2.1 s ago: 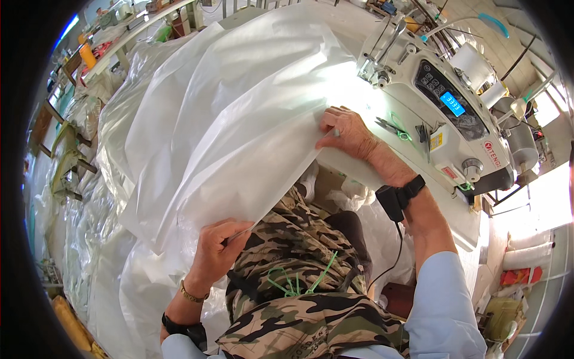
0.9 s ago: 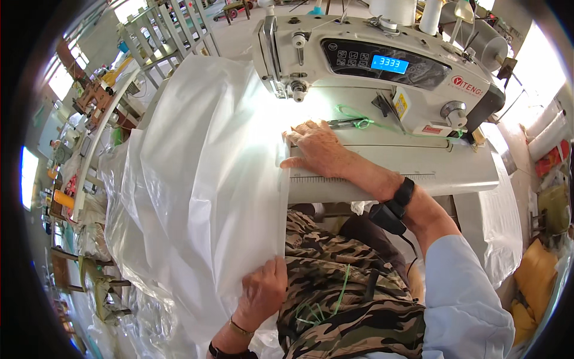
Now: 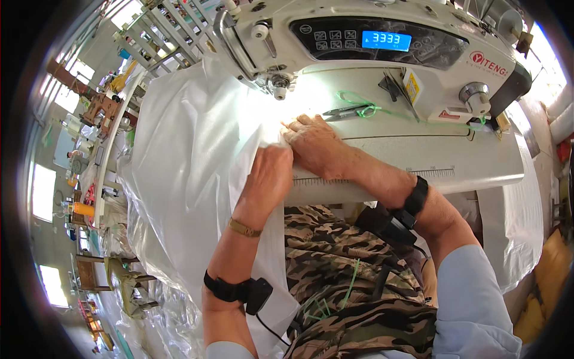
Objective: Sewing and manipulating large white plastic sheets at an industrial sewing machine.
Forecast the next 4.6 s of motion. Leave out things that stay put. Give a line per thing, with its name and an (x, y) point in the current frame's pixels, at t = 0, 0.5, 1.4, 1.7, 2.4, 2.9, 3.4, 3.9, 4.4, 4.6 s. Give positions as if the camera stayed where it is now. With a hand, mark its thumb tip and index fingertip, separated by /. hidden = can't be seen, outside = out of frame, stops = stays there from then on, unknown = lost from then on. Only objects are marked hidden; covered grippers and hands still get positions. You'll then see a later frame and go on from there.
large white plastic sheet with clear liner: (197, 171) (203, 178) (198, 170) (196, 168) (196, 171) (191, 167) (217, 181) (217, 193) (233, 221) (228, 223)
left hand: (282, 158)/(281, 163) (287, 177)/(285, 165) (279, 135)/(278, 138) (277, 133)/(278, 135) (279, 124)/(282, 130) (261, 170)/(273, 148) (190, 151)/(181, 151) (185, 169)/(185, 173) (182, 275)/(181, 275) (171, 276)/(168, 276)
right hand: (292, 152)/(286, 131) (297, 138)/(289, 129) (297, 144)/(291, 134) (296, 141)/(294, 134) (298, 139)/(293, 129) (302, 147)/(296, 136) (302, 144)/(296, 125) (301, 142)/(292, 133) (311, 117)/(308, 115) (311, 148)/(302, 140)

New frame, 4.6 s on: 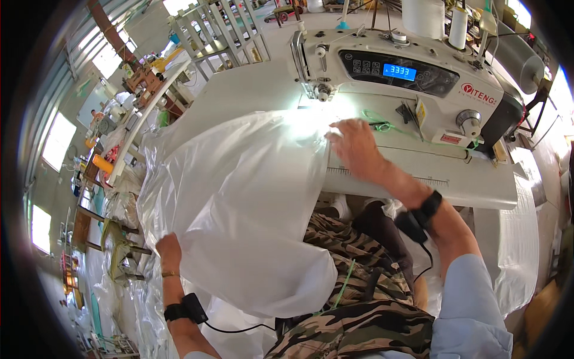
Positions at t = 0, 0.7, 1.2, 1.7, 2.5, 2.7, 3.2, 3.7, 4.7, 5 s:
large white plastic sheet with clear liner: (247, 206) (243, 194) (240, 200) (239, 202) (244, 201) (256, 213) (260, 212) (262, 215) (252, 192) (253, 196)
left hand: (177, 237)/(175, 237) (274, 276)/(266, 260) (331, 273)/(327, 262) (231, 258)/(217, 235) (254, 258)/(244, 244) (228, 248)/(221, 236) (291, 267)/(288, 266) (237, 250)/(230, 234) (254, 244)/(249, 239) (255, 246)/(249, 242)
right hand: (339, 147)/(333, 139) (298, 234)/(296, 232) (298, 240)/(295, 241) (301, 234)/(301, 235) (312, 259)/(315, 264) (338, 263)/(338, 276) (336, 268)/(331, 275) (336, 268)/(331, 277) (346, 267)/(343, 277) (349, 265)/(343, 273)

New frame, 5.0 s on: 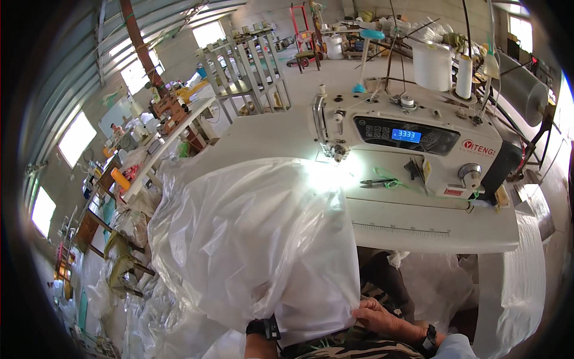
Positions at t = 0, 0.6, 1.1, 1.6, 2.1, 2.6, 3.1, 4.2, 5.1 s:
large white plastic sheet with clear liner: (265, 242) (263, 242) (207, 227) (249, 236) (250, 242) (248, 238) (249, 246) (260, 263) (256, 280)
left hand: (261, 288)/(255, 283) (251, 285)/(244, 279) (164, 272)/(156, 265) (247, 291)/(240, 282) (307, 314)/(313, 306) (287, 304)/(290, 294) (268, 305)/(276, 291) (216, 333)/(216, 335) (200, 333)/(202, 334)
right hand: (351, 311)/(345, 318) (349, 313)/(341, 318) (325, 301)/(324, 302) (349, 289)/(354, 286) (318, 254)/(317, 249) (306, 205)/(311, 205) (279, 331)/(278, 324) (340, 308)/(327, 298) (331, 304)/(334, 307)

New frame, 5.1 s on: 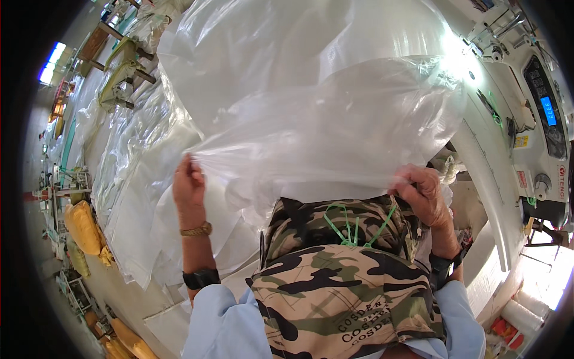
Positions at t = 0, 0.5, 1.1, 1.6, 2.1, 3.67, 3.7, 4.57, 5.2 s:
large white plastic sheet with clear liner: (309, 103) (296, 112) (324, 85) (309, 62) (293, 64) (355, 43) (355, 42) (291, 44) (304, 48)
left hand: (185, 156)/(188, 158) (100, 211)/(103, 213) (160, 94)/(168, 80) (287, 163)/(288, 157) (296, 169)/(294, 166) (212, 35)/(213, 47) (196, 28)/(196, 36) outside outside
right hand: (397, 185)/(394, 190) (446, 177)/(441, 179) (437, 192)/(435, 165) (330, 173)/(329, 163) (353, 63)/(343, 69) outside/(306, 0) (315, 14)/(303, 15) (237, 54)/(246, 31) (271, 203)/(276, 201)

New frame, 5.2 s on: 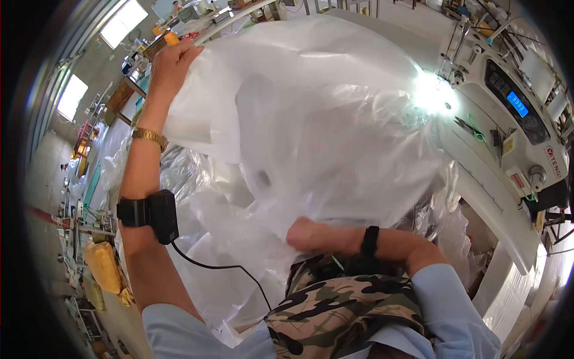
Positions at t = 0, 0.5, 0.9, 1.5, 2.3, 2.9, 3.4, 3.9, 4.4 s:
large white plastic sheet with clear liner: (305, 121) (327, 115) (333, 127) (364, 133) (356, 124) (351, 128) (363, 127) (376, 122) (385, 118)
left hand: (199, 51)/(190, 59) (177, 149)/(174, 148) (275, 253)/(274, 244) (362, 168)/(359, 169) (384, 173)/(378, 175) (374, 185)/(376, 174) (381, 177)/(376, 174) (373, 176)/(374, 183) (365, 155)/(363, 159)
right hand: (293, 249)/(297, 247) (301, 181)/(294, 162) (336, 208)/(327, 195) (463, 211)/(468, 203) (397, 198)/(394, 193) (395, 202)/(390, 205) (391, 194)/(396, 198) (373, 199)/(384, 198) (365, 203)/(367, 184)

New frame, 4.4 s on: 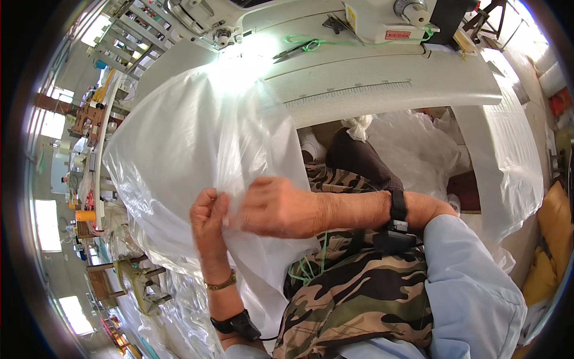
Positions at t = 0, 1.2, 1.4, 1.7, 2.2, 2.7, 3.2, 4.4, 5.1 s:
large white plastic sheet with clear liner: (202, 153) (192, 166) (192, 157) (195, 159) (195, 161) (182, 170) (186, 168) (175, 165) (177, 171)
left hand: (222, 195)/(225, 198) (219, 189)/(224, 198) (224, 187)/(225, 194) (235, 192)/(236, 197) (239, 186)/(243, 192) (240, 184)/(245, 189) (257, 189)/(256, 193) (235, 214)/(235, 207) (243, 213)/(239, 198)
right hand: (258, 231)/(239, 219) (276, 166)/(276, 139) (229, 194)/(223, 175) (251, 207)/(249, 202) (303, 164)/(310, 160) (278, 185)/(275, 186) (268, 210)/(279, 202) (260, 208)/(261, 200) (248, 93)/(245, 90)

